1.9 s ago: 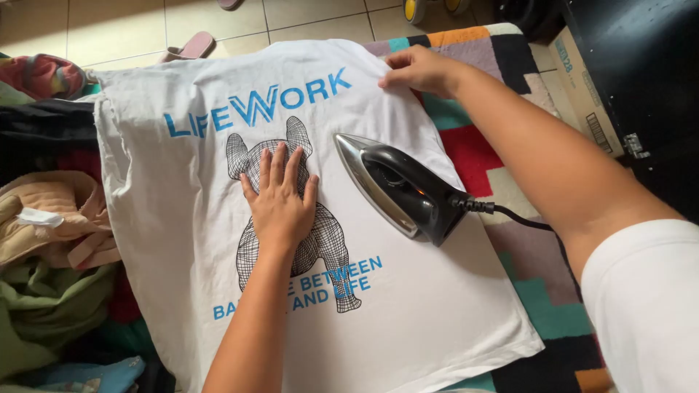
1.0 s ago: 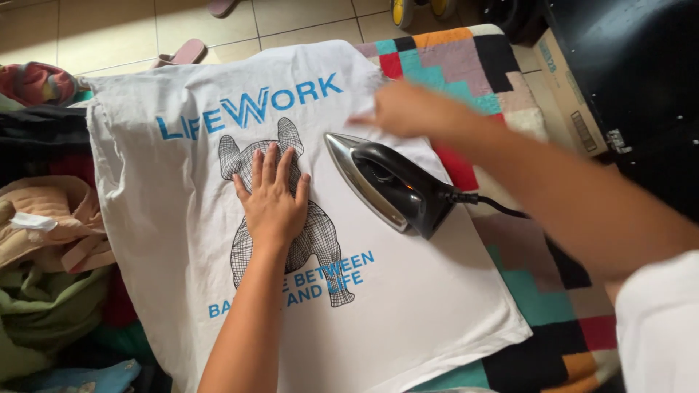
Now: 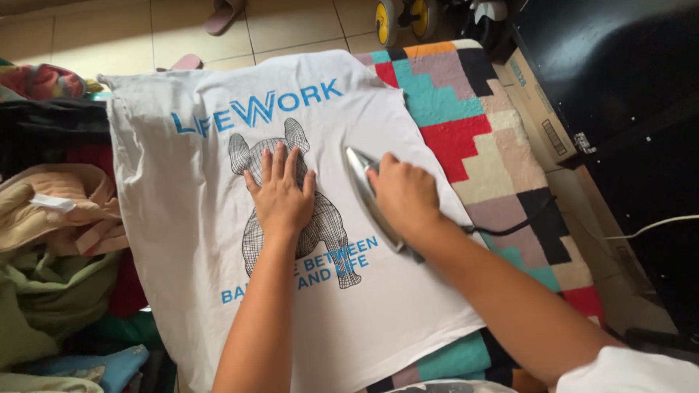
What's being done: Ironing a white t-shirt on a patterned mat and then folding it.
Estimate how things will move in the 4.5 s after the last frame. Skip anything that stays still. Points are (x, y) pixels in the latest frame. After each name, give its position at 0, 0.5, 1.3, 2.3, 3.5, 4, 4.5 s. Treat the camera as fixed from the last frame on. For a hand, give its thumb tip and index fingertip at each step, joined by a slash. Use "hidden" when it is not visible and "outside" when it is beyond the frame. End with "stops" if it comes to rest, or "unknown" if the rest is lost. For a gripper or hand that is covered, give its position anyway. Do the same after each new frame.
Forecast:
black and silver electric iron: (391, 205) (376, 206) (365, 108) (372, 161) (443, 286) (457, 300) (469, 311)
left hand: (311, 173)/(293, 148) (301, 169)/(281, 149) (293, 170)/(272, 148) (292, 171)/(269, 148) (320, 309)/(306, 276) (325, 347)/(310, 309) outside/(312, 360)
right hand: (367, 173)/(390, 172) (349, 182)/(374, 179) (338, 80)/(359, 74) (344, 132)/(365, 131) (433, 324)/(433, 294) (449, 330)/(455, 304) (464, 354)/(461, 318)

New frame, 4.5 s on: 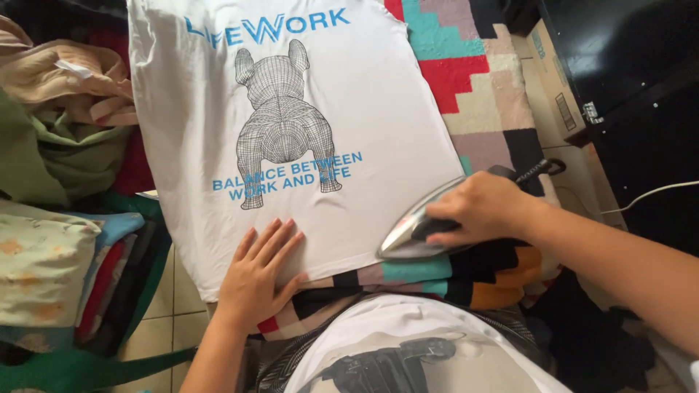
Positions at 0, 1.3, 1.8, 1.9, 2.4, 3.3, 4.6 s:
black and silver electric iron: (446, 218) (317, 257) (275, 254) (269, 239) (268, 223) (303, 174) (356, 93)
left hand: (301, 272)/(296, 229) (193, 302)/(198, 276) (181, 307)/(182, 286) (182, 304)/(180, 291) (184, 302)/(181, 294) (188, 300)/(185, 298) (284, 105)/(269, 81)
right hand: (432, 243)/(435, 216) (285, 291)/(306, 262) (238, 273)/(261, 247) (230, 253)/(254, 228) (230, 233)/(255, 208) (262, 172)/(295, 162) (332, 69)/(358, 62)

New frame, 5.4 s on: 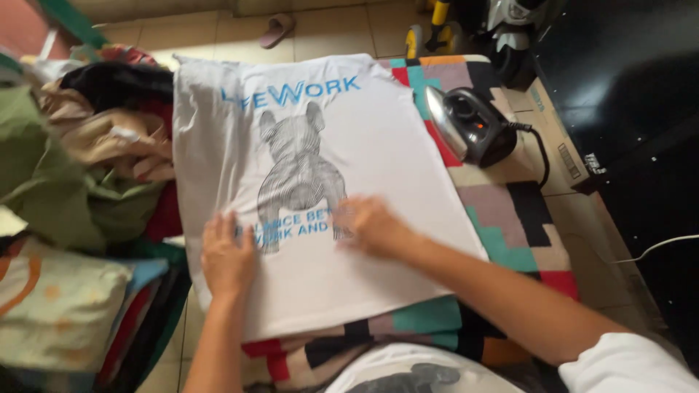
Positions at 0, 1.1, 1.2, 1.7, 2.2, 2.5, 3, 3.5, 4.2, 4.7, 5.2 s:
white t-shirt with blue lettering and dog print: (311, 186) (348, 170) (360, 167) (369, 169) (363, 110) (331, 80) (280, 129) outside (311, 145) stops
left hand: (250, 229)/(231, 213) (312, 199)/(303, 170) (306, 177)/(283, 141) (322, 164)/(314, 161) (133, 29)/(119, 8) outside outside outside (249, 236)/(236, 238) (241, 236)/(242, 237) (227, 231)/(232, 234)
right hand: (342, 247)/(332, 222) (394, 203)/(368, 179) (420, 194)/(396, 171) (469, 177)/(463, 152) outside outside outside outside (451, 196)/(453, 193) (453, 187)/(457, 188) (449, 195)/(455, 193)

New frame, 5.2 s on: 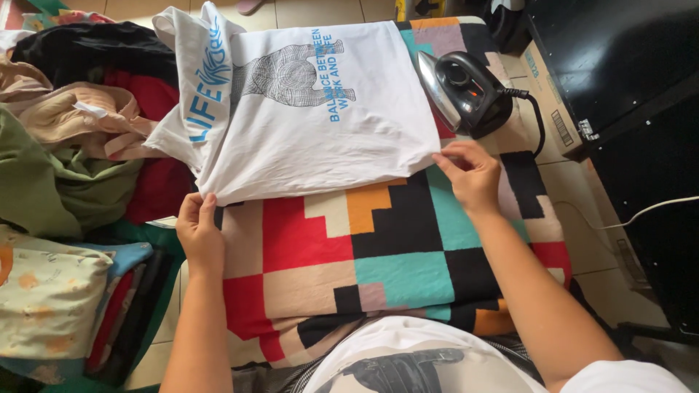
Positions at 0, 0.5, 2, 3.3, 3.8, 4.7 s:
white t-shirt with blue lettering and dog print: (300, 109) (301, 116) (297, 124) stops
black and silver electric iron: (464, 94) (464, 94) (319, 188) (383, 154) (408, 106) (372, 167)
left hand: (209, 196)/(215, 200) (205, 205)/(211, 214) (214, 225)/(207, 227) (317, 158)/(298, 132) (313, 157)/(296, 133) (261, 219)/(276, 188)
right hand: (435, 156)/(441, 154) (445, 157)/(444, 164) (295, 196)/(323, 177) (371, 138)/(397, 145) (392, 82)/(419, 87) (364, 172)/(391, 156)

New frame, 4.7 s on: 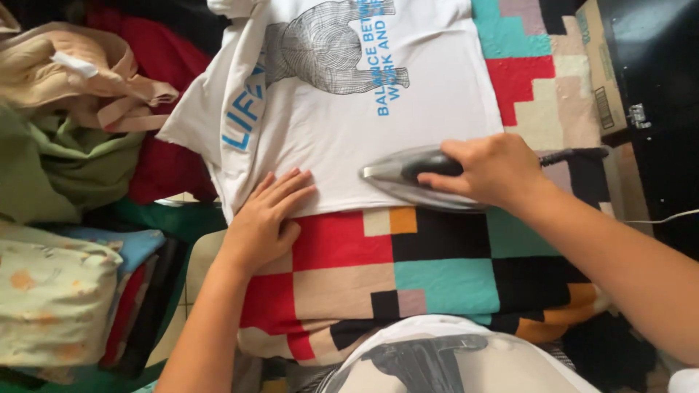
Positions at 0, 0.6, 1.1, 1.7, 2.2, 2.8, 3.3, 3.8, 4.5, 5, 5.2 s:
white t-shirt with blue lettering and dog print: (339, 93) (339, 93) (339, 93) (339, 93) (339, 93) (339, 93) (339, 93) (339, 93) (339, 93) (305, 95) (317, 115)
black and silver electric iron: (437, 178) (368, 174) (341, 176) (338, 151) (328, 152) (411, 184) (425, 206) (432, 181) (512, 71) (564, 97) (564, 97)
left hand: (290, 223)/(311, 188) (251, 219)/(255, 222) (246, 220)/(247, 226) (244, 216)/(245, 224) (222, 220)/(227, 214) (226, 221)/(235, 208) (333, 177)/(339, 155) (328, 160)/(314, 130) (418, 232)/(425, 184) (385, 192)/(398, 175) (274, 293)/(280, 279)
right hand: (424, 180)/(460, 162) (350, 183)/(379, 162) (316, 186)/(348, 165) (314, 158)/(336, 138) (298, 165)/(323, 137) (378, 177)/(411, 169) (404, 192)/(432, 182) (402, 167)/(434, 157) (506, 28)/(537, 42) (488, 150)/(441, 114) (433, 143)/(404, 105)

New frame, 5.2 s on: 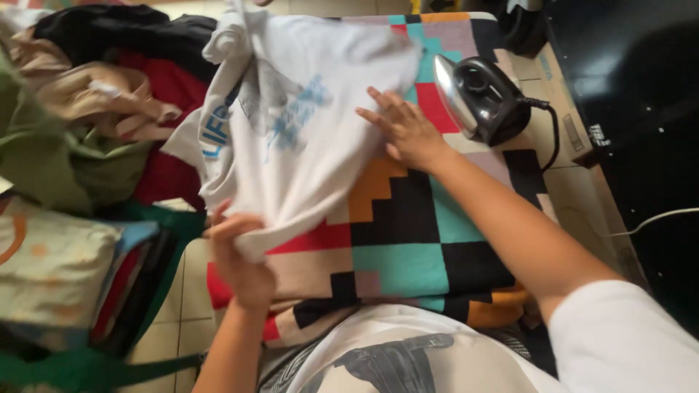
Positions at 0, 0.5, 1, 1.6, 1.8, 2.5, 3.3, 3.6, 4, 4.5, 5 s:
white t-shirt with blue lettering and dog print: (293, 126) (293, 163) (273, 168) (266, 170) (267, 166) (327, 179) (334, 193) (330, 199) (310, 9) (325, 110) (339, 165)
left hand: (246, 237)/(251, 227) (213, 261)/(189, 266) (130, 178)/(115, 161) (143, 182)/(148, 188) (178, 212)/(167, 239) (208, 218)/(217, 240) (159, 193)/(171, 190) (111, 174)/(82, 148) outside (156, 168)/(146, 135) (196, 231)/(179, 210)
right hand: (389, 143)/(358, 111) (378, 227)/(366, 218) (415, 113)/(415, 105) (313, 186)/(320, 179) (348, 154)/(340, 152) (446, 140)/(457, 129) (500, 64)/(479, 65) (533, 44)/(505, 52) outside (496, 115)/(494, 110) (483, 204)/(498, 202)

